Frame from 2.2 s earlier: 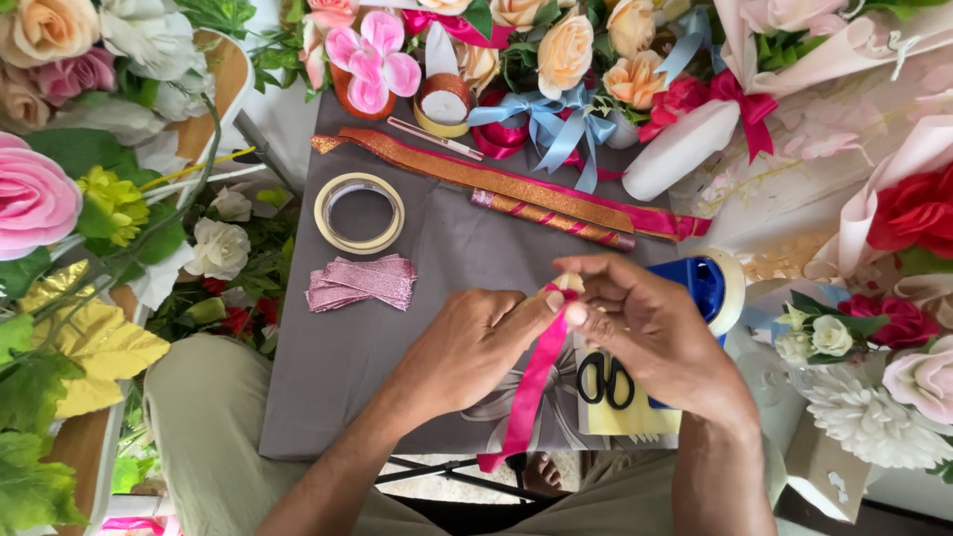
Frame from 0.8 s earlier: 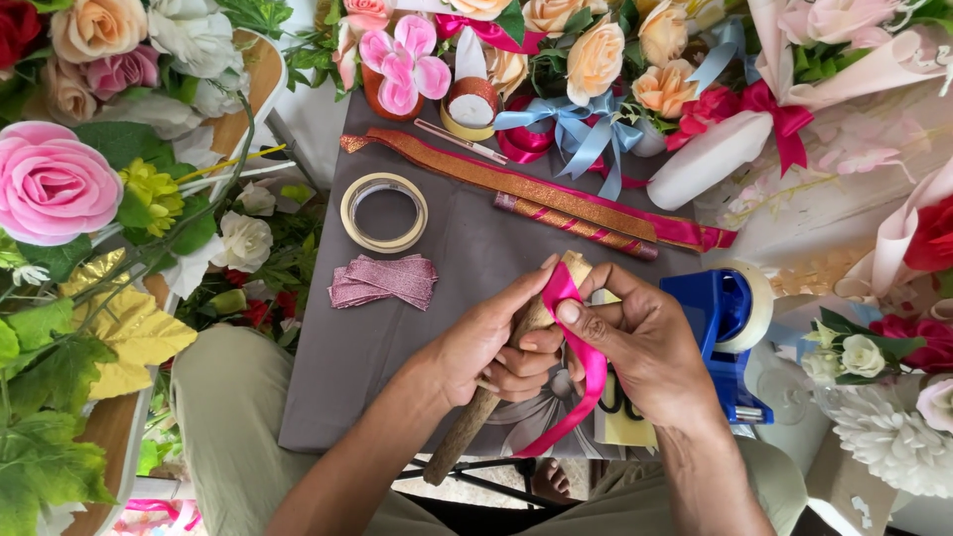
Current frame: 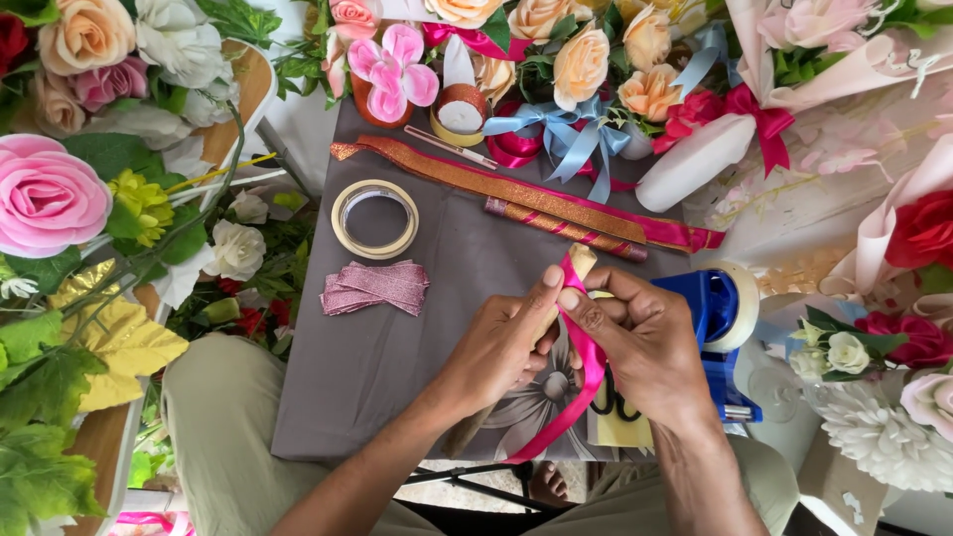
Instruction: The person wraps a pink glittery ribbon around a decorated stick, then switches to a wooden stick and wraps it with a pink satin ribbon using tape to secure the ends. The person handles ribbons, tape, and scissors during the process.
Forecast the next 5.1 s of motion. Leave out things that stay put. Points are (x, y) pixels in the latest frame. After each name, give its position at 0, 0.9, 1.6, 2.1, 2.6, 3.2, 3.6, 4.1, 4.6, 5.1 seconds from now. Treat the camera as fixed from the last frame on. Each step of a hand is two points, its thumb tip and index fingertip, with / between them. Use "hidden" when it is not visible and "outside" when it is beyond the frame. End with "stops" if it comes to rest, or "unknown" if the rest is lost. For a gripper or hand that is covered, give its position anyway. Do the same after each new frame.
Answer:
wooden stick: (521, 351) (471, 334) (500, 351) (505, 365) (532, 357) (524, 338) (523, 340) (521, 343) (522, 344) (522, 359)
pink satin ribbon: (590, 357) (526, 351) (564, 350) (572, 358) (600, 360) (584, 349) (586, 350) (584, 351) (586, 351) (588, 358)
left hand: (559, 270)/(547, 353) (501, 249)/(477, 336) (533, 254)/(508, 338) (531, 259)/(509, 348) (557, 272)/(545, 366) (534, 253)/(528, 341) (522, 255)/(518, 341) (523, 253)/(513, 340) (526, 253)/(511, 343) (531, 271)/(508, 363)
right hand: (569, 298)/(561, 297) (558, 386)/(547, 336) (552, 311)/(557, 328) (552, 321)/(557, 330) (573, 310)/(556, 298) (563, 293)/(559, 301) (562, 294)/(563, 312) (558, 296)/(561, 312) (566, 296)/(569, 311) (561, 313)/(550, 307)

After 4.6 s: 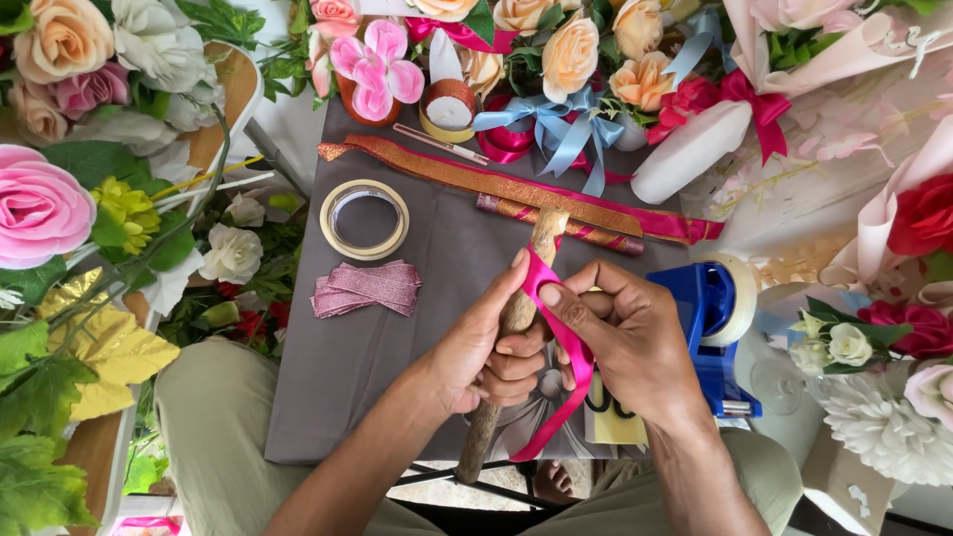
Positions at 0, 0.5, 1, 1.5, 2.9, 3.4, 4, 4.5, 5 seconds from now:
wooden stick: (511, 344) (511, 359) (528, 335) (510, 319) (513, 347) (534, 319) (514, 310) (517, 319) (516, 333)
pink satin ribbon: (576, 350) (578, 358) (584, 347) (561, 333) (559, 345) (577, 332) (553, 318) (549, 318) (539, 322)
left hand: (513, 252)/(500, 343) (519, 270)/(497, 364) (543, 270)/(537, 364) (515, 249)/(513, 338) (519, 268)/(497, 362) (545, 272)/(544, 361) (515, 246)/(511, 339) (509, 251)/(508, 348) (518, 270)/(499, 363)
right hand: (555, 294)/(559, 309) (549, 313)/(539, 306) (569, 294)/(563, 289) (542, 294)/(543, 312) (546, 318)/(527, 297) (556, 291)/(548, 287) (546, 296)/(546, 307) (549, 299)/(555, 316) (542, 317)/(525, 303)

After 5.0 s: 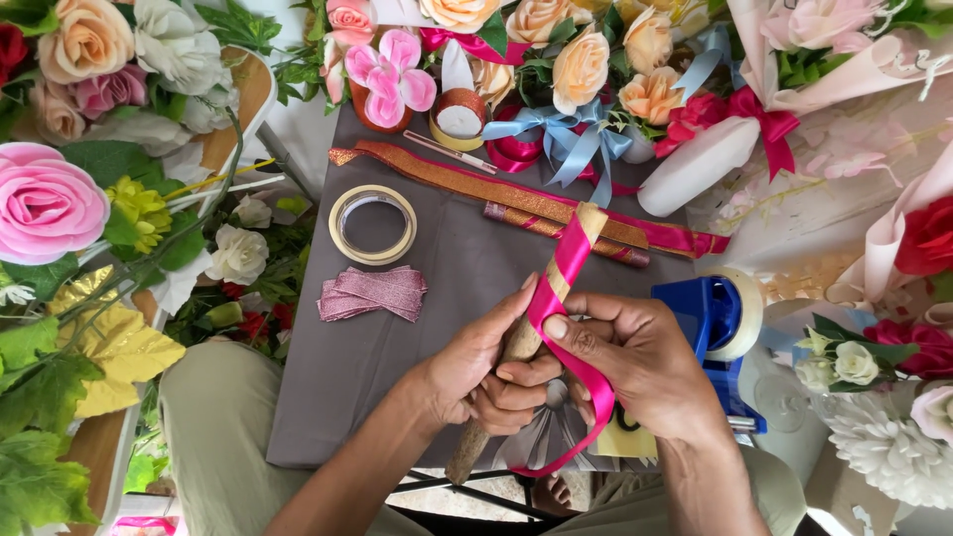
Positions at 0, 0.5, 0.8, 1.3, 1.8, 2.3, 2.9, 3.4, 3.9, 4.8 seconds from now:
wooden stick: (524, 342) (551, 311) (552, 310) (525, 300) (531, 312) (533, 322) (557, 290) (528, 286) (542, 299) (562, 275)
pink satin ribbon: (546, 332) (572, 325) (571, 323) (549, 309) (541, 303) (540, 310) (567, 284) (541, 279) (544, 290) (566, 268)
left hand: (527, 279)/(506, 372) (547, 280)/(555, 360) (547, 280)/(545, 362) (518, 255)/(519, 343) (514, 257)/(520, 350) (527, 275)/(507, 366) (551, 279)/(541, 362) (514, 251)/(516, 343) (520, 263)/(514, 359) (550, 274)/(544, 353)
right hand: (550, 328)/(533, 313) (568, 302)/(561, 297) (564, 300)/(559, 295) (553, 300)/(550, 317) (553, 306)/(556, 326) (550, 325)/(531, 303) (563, 299)/(559, 289) (552, 299)/(552, 313) (551, 315)/(557, 330) (561, 292)/(554, 289)

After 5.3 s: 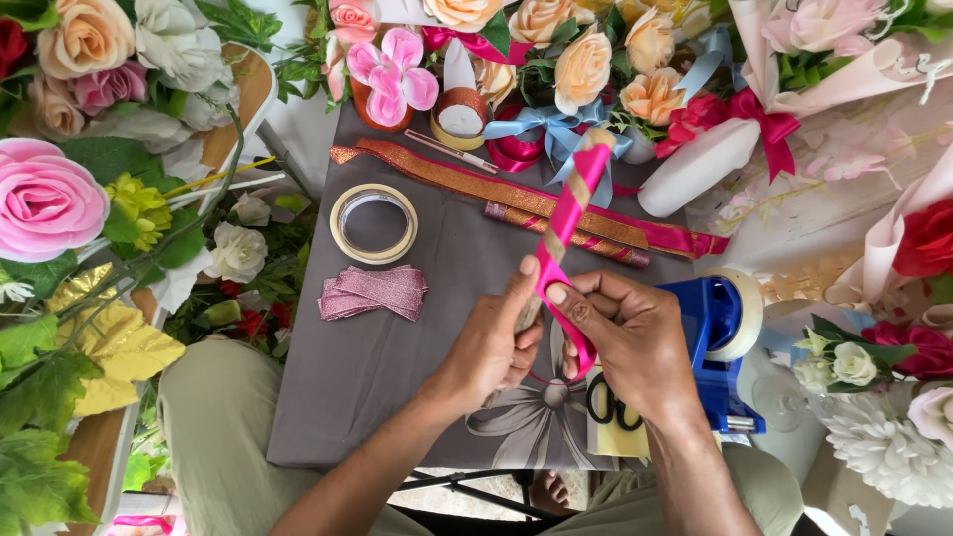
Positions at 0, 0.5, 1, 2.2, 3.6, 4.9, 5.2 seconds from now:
wooden stick: (545, 264) (542, 274) (546, 284) (540, 250) (577, 240) (562, 236) (567, 240)
pink satin ribbon: (548, 265) (544, 274) (545, 282) (539, 255) (578, 234) (564, 233) (567, 240)
left hand: (533, 260)/(523, 346) (520, 253)/(511, 345) (523, 265)/(505, 354) (518, 244)/(515, 333) (549, 271)/(545, 354) (520, 255)/(514, 346) (522, 263)/(510, 356)

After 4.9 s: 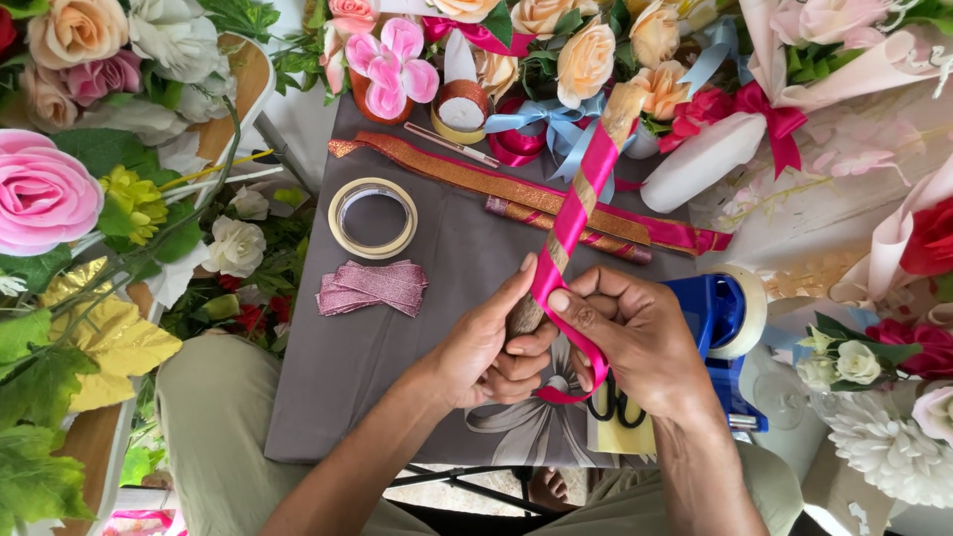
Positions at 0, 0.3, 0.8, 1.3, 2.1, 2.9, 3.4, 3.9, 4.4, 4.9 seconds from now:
wooden stick: (564, 234) (569, 238) (589, 222) (581, 220) (565, 221) (586, 212) (578, 210) (563, 201) (576, 207) (584, 194)
pink satin ribbon: (566, 231) (569, 238) (589, 222) (581, 220) (565, 219) (583, 216) (575, 216) (560, 208) (571, 220) (581, 200)
left hand: (521, 253)/(514, 345) (523, 261)/(510, 355) (545, 260)/(541, 350) (547, 266)/(529, 346) (522, 250)/(510, 339) (546, 264)/(554, 344) (539, 261)/(531, 339) (523, 244)/(514, 329) (524, 258)/(510, 347) (531, 264)/(538, 344)
right hand: (554, 298)/(554, 316) (554, 309)/(550, 299) (562, 286)/(558, 279) (557, 280)/(556, 280) (554, 293)/(556, 305) (553, 281)/(549, 275) (553, 284)/(550, 280) (550, 284)/(550, 298) (549, 301)/(542, 292) (545, 286)/(545, 278)

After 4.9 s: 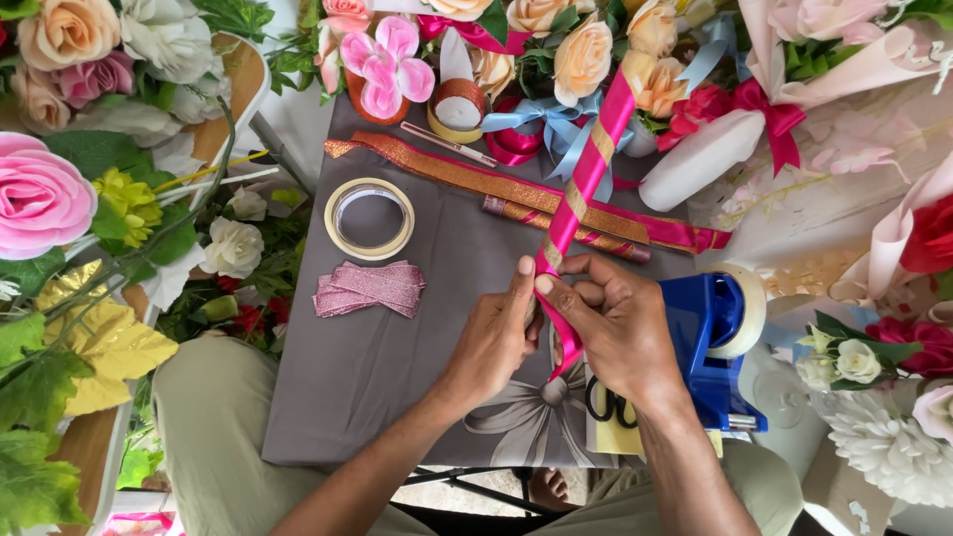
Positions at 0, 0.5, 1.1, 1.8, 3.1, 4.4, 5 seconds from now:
wooden stick: (579, 191) (563, 187) (560, 181) (578, 184) (544, 178) (518, 200) (430, 175)
pink satin ribbon: (576, 197) (561, 192) (557, 190) (575, 192) (544, 178) (518, 198) (440, 182)
left hand: (527, 262)/(534, 342) (514, 253)/(521, 331) (507, 244)/(505, 328) (527, 252)/(539, 337) (496, 241)/(502, 322) (527, 296)/(525, 297) (511, 262)/(517, 239)
right hand: (540, 284)/(540, 276) (535, 286)/(537, 284) (536, 291)/(538, 300) (543, 286)/(537, 281) (531, 293)/(531, 301) (530, 310)/(521, 298) (558, 266)/(555, 251)

